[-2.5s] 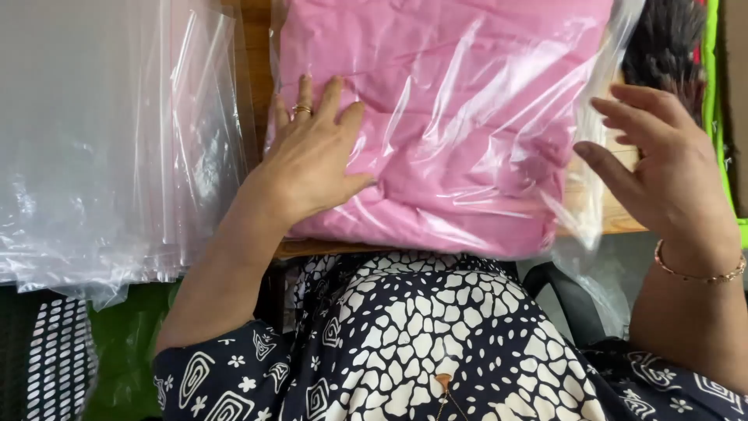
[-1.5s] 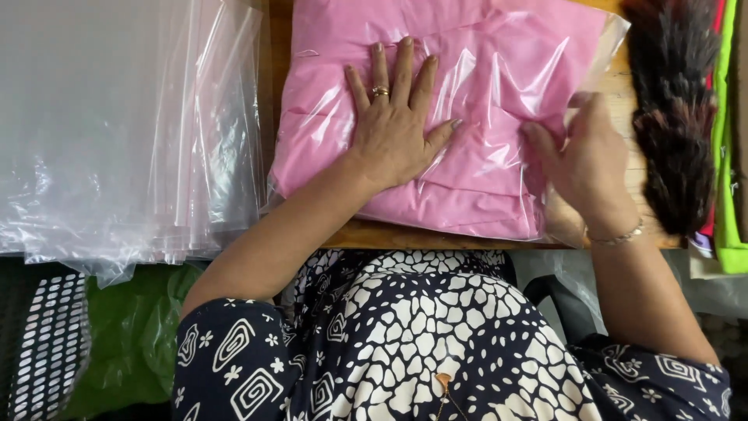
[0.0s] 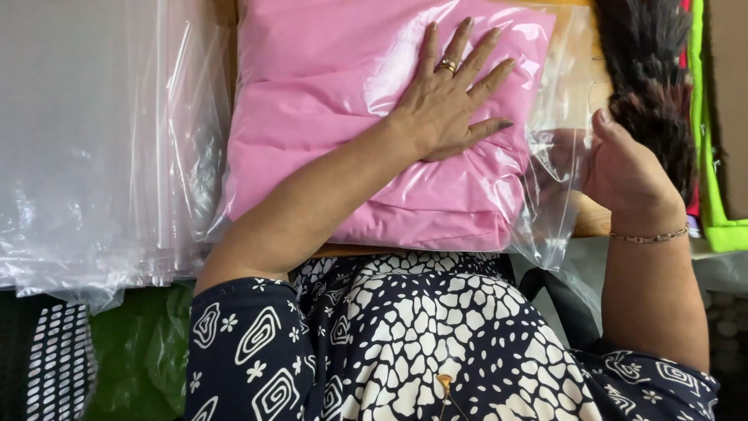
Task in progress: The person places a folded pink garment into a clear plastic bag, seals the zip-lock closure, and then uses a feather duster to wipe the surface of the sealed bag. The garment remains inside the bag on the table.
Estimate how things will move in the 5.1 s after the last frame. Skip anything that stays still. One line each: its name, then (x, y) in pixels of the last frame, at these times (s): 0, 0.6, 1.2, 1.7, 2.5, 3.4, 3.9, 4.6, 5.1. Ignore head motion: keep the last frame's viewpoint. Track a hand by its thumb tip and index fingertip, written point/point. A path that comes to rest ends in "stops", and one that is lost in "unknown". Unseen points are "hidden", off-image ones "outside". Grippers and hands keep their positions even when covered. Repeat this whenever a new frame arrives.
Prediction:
clear zip-lock bag with folded pink garment: (395, 117) (392, 118) (415, 122) (405, 126) (375, 139) (373, 138) (375, 135) (369, 149) (365, 145)
left hand: (512, 123)/(515, 58) (506, 123)/(505, 57) (439, 99)/(423, 38) (448, 88)/(415, 26) (516, 99)/(504, 29) (504, 102)/(483, 40) (512, 69)/(491, 4) (437, 52)/(417, 56) (425, 70)/(382, 18)
right hand: (597, 116)/(550, 145) (524, 204)/(514, 218) (601, 138)/(611, 149) (438, 227)/(460, 153) (525, 79)/(547, 97) (511, 86)/(526, 84) (514, 70)/(526, 82) (458, 154)/(518, 72) (362, 240)/(370, 158)

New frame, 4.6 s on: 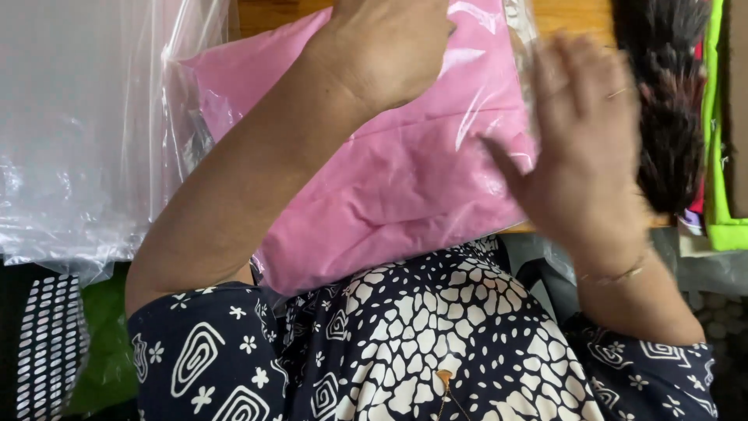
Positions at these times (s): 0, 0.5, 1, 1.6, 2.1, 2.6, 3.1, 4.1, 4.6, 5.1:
left hand: (451, 32)/(430, 37) (437, 52)/outside (434, 60)/(392, 4) (434, 65)/(396, 8) (428, 67)/(395, 6) (515, 109)/(515, 50) (524, 106)/(493, 37) unknown
right hand: (467, 144)/(538, 55) (362, 229)/(374, 144) (363, 225)/(374, 143) (429, 196)/(463, 122) (429, 195)/(457, 126) (429, 193)/(452, 127) (428, 191)/(457, 124) (429, 197)/(466, 130) (464, 212)/(479, 128) outside

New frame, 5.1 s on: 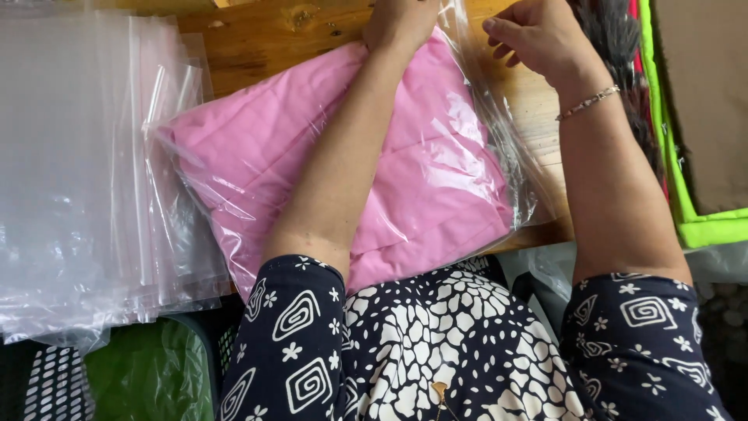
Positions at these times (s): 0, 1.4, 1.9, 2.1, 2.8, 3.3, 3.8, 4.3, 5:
left hand: outside/(431, 2) (446, 1)/(432, 21) (451, 1)/(440, 22) (453, 3)/(433, 25) (457, 7)/(442, 17) (457, 10)/(435, 20) outside/(429, 18) outside/(427, 22) (467, 2)/(452, 16)
right hand: (487, 24)/(489, 35) (464, 30)/(473, 31) (462, 36)/(468, 37) (465, 40)/(469, 46) (462, 44)/(466, 48) (462, 46)/(470, 47) (457, 36)/(466, 41) (455, 32)/(461, 35) (447, 24)/(464, 25)

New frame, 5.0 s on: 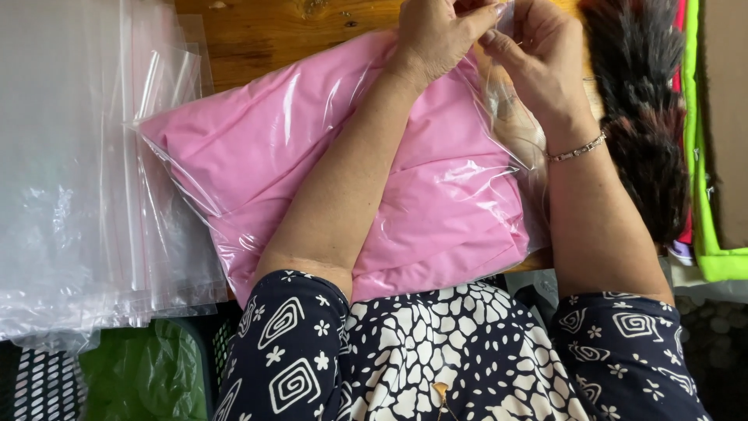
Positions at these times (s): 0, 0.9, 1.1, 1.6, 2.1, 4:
left hand: (500, 5)/(481, 19) (483, 34)/(481, 36) (481, 41)/(481, 41) (501, 11)/(477, 17) (495, 27)/(483, 24) outside/(459, 12)
right hand: (476, 28)/(495, 31) (496, 20)/(506, 30) (509, 30)/(512, 37) (489, 51)/(497, 51) (492, 37)/(495, 46) (486, 45)/(496, 69)

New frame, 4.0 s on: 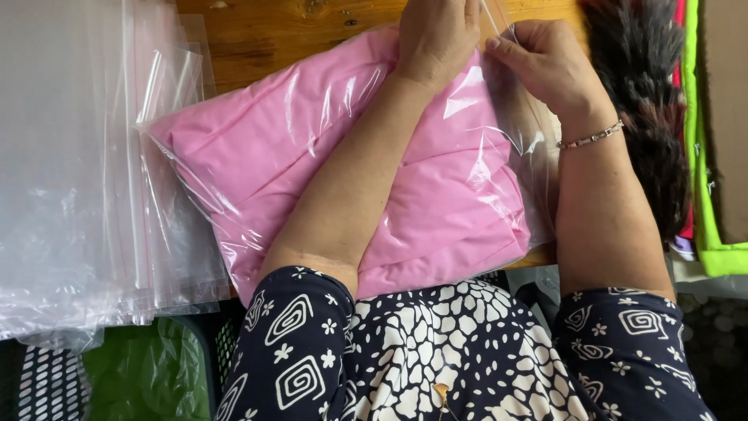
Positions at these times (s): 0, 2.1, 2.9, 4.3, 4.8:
left hand: outside/(460, 9) (559, 62)/(519, 58) (518, 94)/(503, 38) (511, 142)/(492, 62) (510, 139)/(499, 58)
right hand: (487, 42)/(497, 65) (562, 199)/(562, 201) (550, 201)/(548, 188) (520, 115)/(501, 79) (516, 105)/(506, 69)

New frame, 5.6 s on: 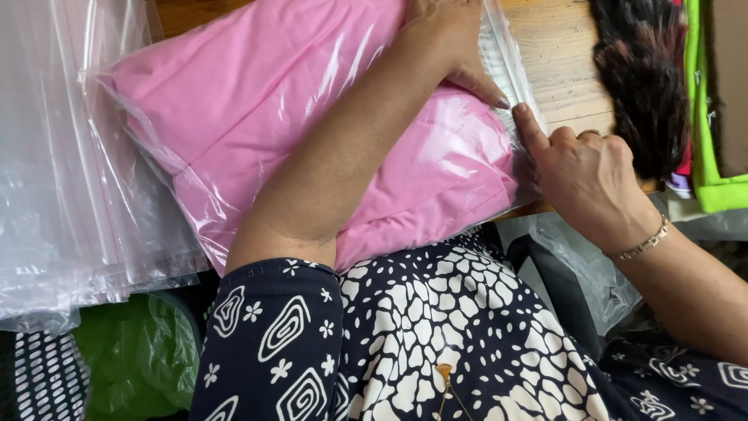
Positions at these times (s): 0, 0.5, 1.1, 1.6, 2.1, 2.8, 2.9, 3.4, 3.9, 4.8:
left hand: (506, 114)/(470, 17) (510, 113)/(468, 27) (530, 86)/(483, 38) (571, 164)/(602, 137) (550, 138)/(551, 154) (513, 101)/(523, 118) (508, 108)/(520, 119) (484, 116)/(520, 126) (505, 108)/(524, 126) (517, 100)/(518, 111)
right hand: (536, 158)/(522, 104) (583, 224)/(550, 174) (556, 186)/(569, 195) (565, 189)/(573, 193) (563, 183)/(571, 167) (552, 149)/(561, 160) (552, 153)/(561, 162) (547, 152)/(554, 161) (546, 150)/(551, 143) (529, 135)/(535, 136)

